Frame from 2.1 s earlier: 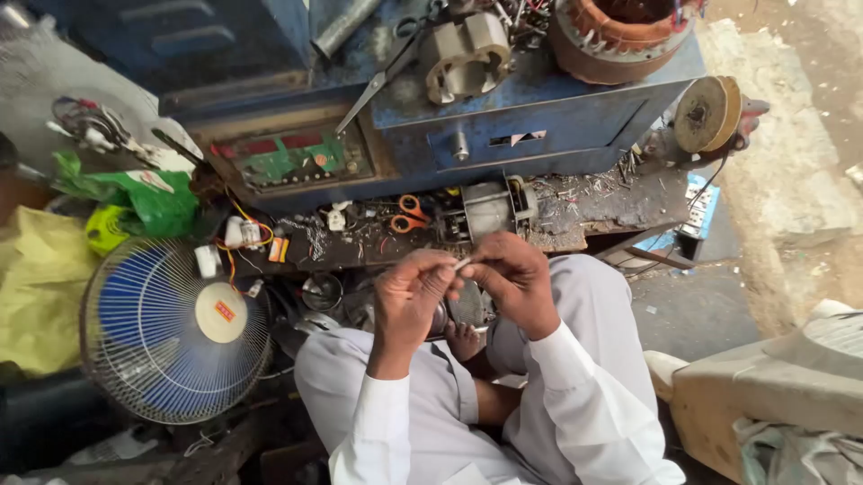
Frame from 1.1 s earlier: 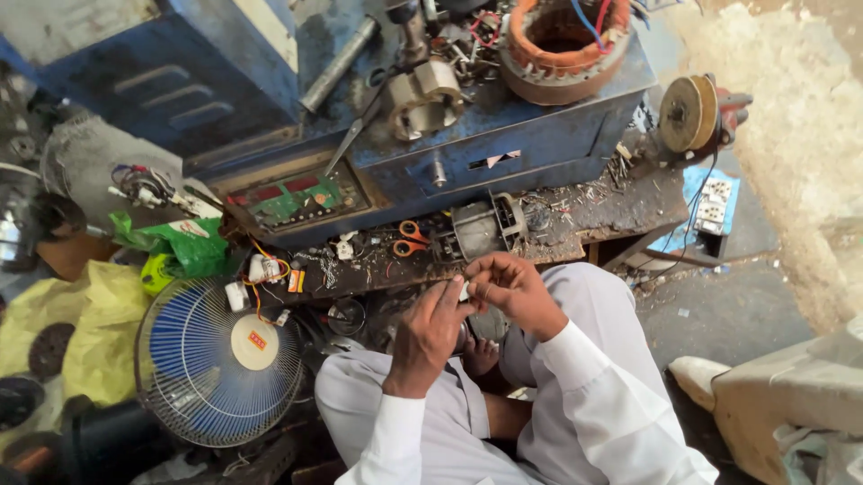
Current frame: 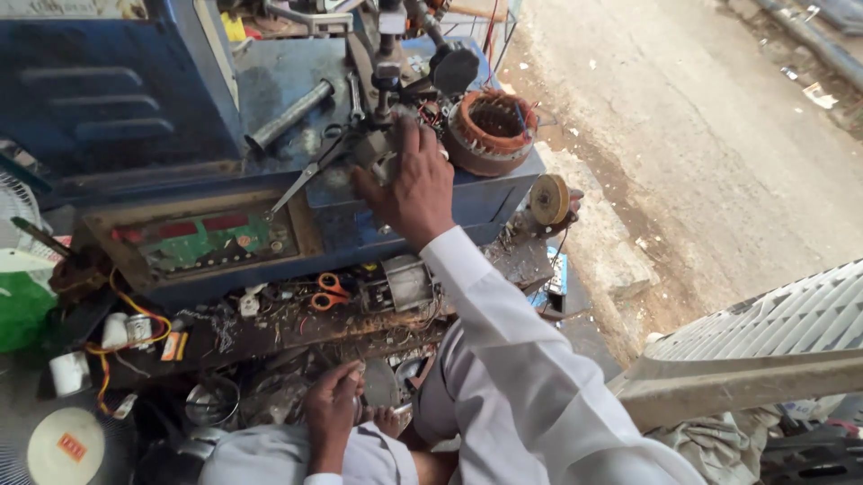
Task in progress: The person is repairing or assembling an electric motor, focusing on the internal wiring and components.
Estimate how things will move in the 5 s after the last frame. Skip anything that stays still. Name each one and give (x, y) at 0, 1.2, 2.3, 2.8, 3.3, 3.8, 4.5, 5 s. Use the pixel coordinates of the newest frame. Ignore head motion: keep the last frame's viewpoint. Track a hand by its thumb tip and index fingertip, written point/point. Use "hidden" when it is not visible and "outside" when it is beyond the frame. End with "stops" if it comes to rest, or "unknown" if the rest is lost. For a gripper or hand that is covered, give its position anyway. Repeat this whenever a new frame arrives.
small white insulation paper piece: hidden (376, 371) (401, 328) (398, 328) (418, 320) (407, 347) (441, 196) hidden
grey metal stator core: (379, 155) (361, 171) (382, 174) (389, 173) (449, 164) (449, 164) hidden hidden
left hand: (354, 375)/(356, 364) (372, 372)/(371, 363) (361, 183)/(412, 142) (392, 183)/(372, 141) (418, 322)/(416, 311) (396, 348)/(393, 340) (440, 150)/(426, 139) (428, 145)/(415, 147)
right hand: (355, 171)/(404, 115) (378, 380)/(373, 363) (412, 331)/(411, 328) (405, 332)/(405, 331) (425, 327)/(423, 326) (418, 354)/(414, 327) (445, 206)/(445, 196) (416, 187)/(416, 179)

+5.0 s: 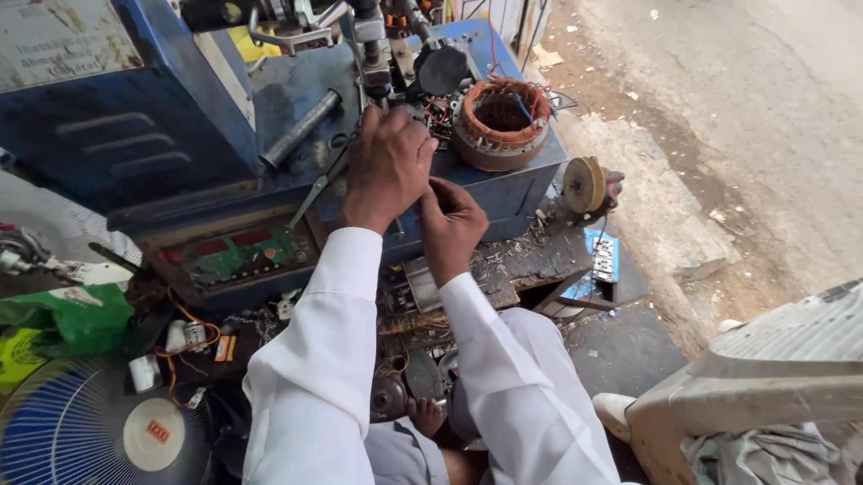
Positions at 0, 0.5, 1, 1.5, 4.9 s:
left hand: (432, 142)/(419, 144) (433, 142)/(423, 139) (432, 141)/(424, 140) (421, 140)/(412, 143) (430, 166)/(429, 131)
right hand: (425, 185)/(426, 177) (425, 193)/(424, 186) (425, 202)/(425, 189) (423, 216)/(423, 180) (379, 387)/(372, 355)

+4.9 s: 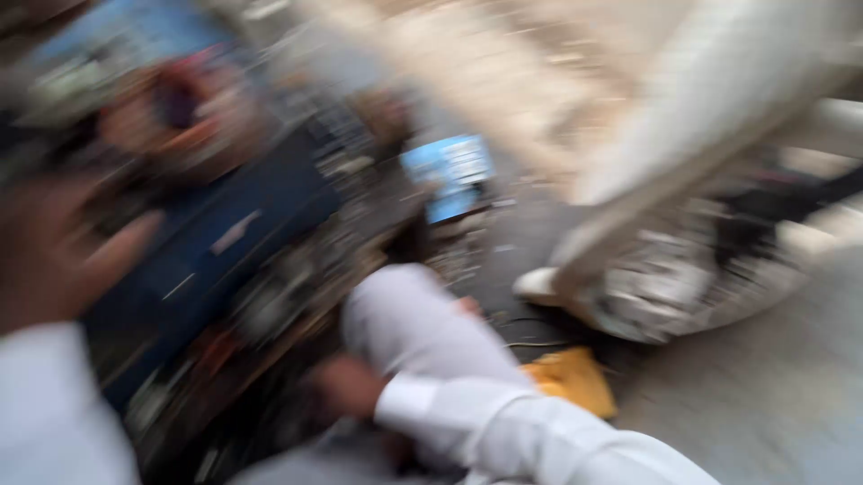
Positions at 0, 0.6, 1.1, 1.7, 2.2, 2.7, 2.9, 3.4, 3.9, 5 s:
small white insulation paper piece: hidden hidden hidden hidden hidden (166, 251) (166, 251) (171, 287) (176, 327) (306, 425)
grey metal stator core: hidden (126, 236) (147, 217) (160, 195) (158, 211) (132, 261) stops
left hand: (151, 226)/(121, 192) (167, 246)/(42, 180) (142, 245)/(117, 172) (146, 234)/(131, 169) (149, 234)/(127, 178) (230, 385)/(208, 373) (242, 370)/(226, 355) (170, 258)/(145, 252) (190, 328)/(166, 319) (306, 433)/(298, 426)
right hand: (321, 414)/(303, 389) (340, 385)/(336, 367) (212, 292)/(189, 249) (162, 263)/(177, 217) (158, 277)/(172, 220) (315, 422)/(307, 400) (314, 403)/(308, 386) (318, 400)/(314, 383) (312, 395)/(307, 378) (310, 423)/(304, 420)

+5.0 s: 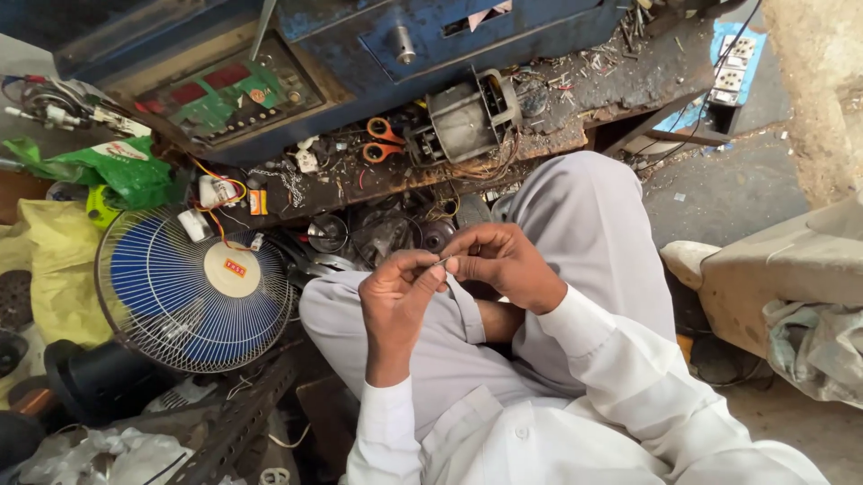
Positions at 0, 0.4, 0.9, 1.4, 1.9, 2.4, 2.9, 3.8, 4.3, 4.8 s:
small white insulation paper piece: (442, 263) (450, 266) (452, 271) (446, 270) (441, 260) (441, 265) (443, 257) (460, 223) (478, 209) outside
left hand: (442, 271)/(436, 259) (427, 277)/(421, 273) (443, 270)/(442, 265) (442, 274)/(441, 265) (439, 268)/(431, 266) (439, 265)/(435, 252) (445, 267)/(438, 246) (450, 209)/(447, 190) outside unknown
right hand: (453, 265)/(445, 257) (471, 265)/(470, 262) (461, 275)/(464, 267) (456, 267)/(464, 262) (455, 273)/(455, 252) (454, 272)/(451, 259) (455, 261)/(452, 249) (472, 232)/(470, 214) (488, 216)/(487, 209) outside

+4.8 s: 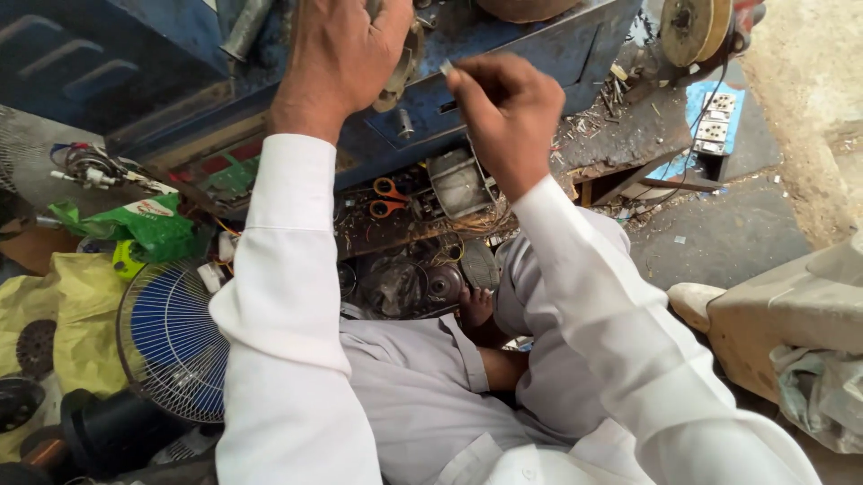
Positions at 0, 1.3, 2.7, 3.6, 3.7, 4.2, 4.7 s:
small white insulation paper piece: (446, 69) (421, 64) (451, 206) (442, 200) (443, 199) (429, 194) (438, 189)
right hand: (455, 76)/(460, 72) (426, 74)/(432, 62) (459, 202)/(456, 199) (453, 208)/(450, 196) (452, 207)/(453, 196) (443, 198)/(439, 192) (440, 205)/(444, 177)

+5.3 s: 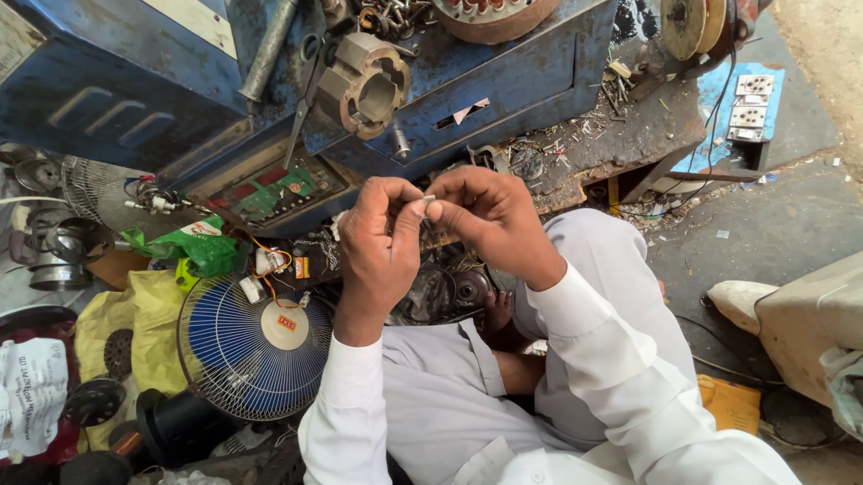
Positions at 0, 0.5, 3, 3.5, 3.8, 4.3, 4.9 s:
small white insulation paper piece: (429, 199) (424, 199) (398, 92) (389, 87) (394, 84) (386, 79) hidden
grey metal stator core: (364, 85) (364, 85) hidden (371, 104) (376, 104) stops
right hand: (434, 209)/(432, 202) (438, 213)/(429, 186) (422, 114)/(414, 99) (405, 121)/(402, 87) (414, 102)/(411, 80) (408, 94)/(400, 75) (395, 124)/(399, 81)

